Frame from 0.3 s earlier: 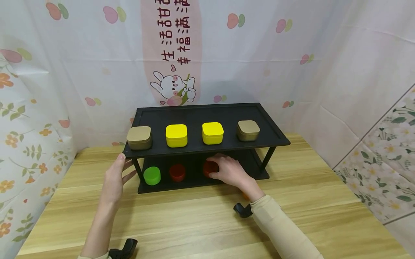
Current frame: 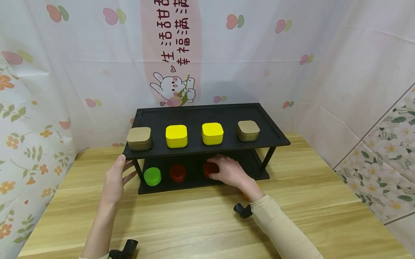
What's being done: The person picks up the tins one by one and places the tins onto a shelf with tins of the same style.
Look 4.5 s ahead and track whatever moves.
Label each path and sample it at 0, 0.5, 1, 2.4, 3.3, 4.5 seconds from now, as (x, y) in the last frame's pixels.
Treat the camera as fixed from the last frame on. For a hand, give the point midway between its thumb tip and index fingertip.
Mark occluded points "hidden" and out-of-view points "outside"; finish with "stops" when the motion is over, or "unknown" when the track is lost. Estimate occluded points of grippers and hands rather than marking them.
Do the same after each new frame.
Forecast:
right hand: (210, 169) (210, 170) (210, 170) (224, 172) (240, 176) (247, 183)

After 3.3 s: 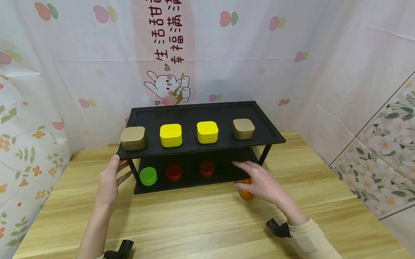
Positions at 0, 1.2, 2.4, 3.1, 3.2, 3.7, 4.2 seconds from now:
right hand: (236, 175) (243, 182) (246, 188) (248, 191) (248, 191) (248, 190) (248, 186)

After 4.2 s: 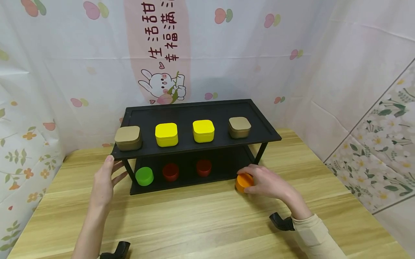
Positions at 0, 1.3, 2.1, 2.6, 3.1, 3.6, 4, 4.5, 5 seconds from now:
round orange tin: (244, 183) (241, 172) (239, 164) (237, 161) stops
right hand: (244, 184) (240, 174) (237, 164) (235, 161) stops

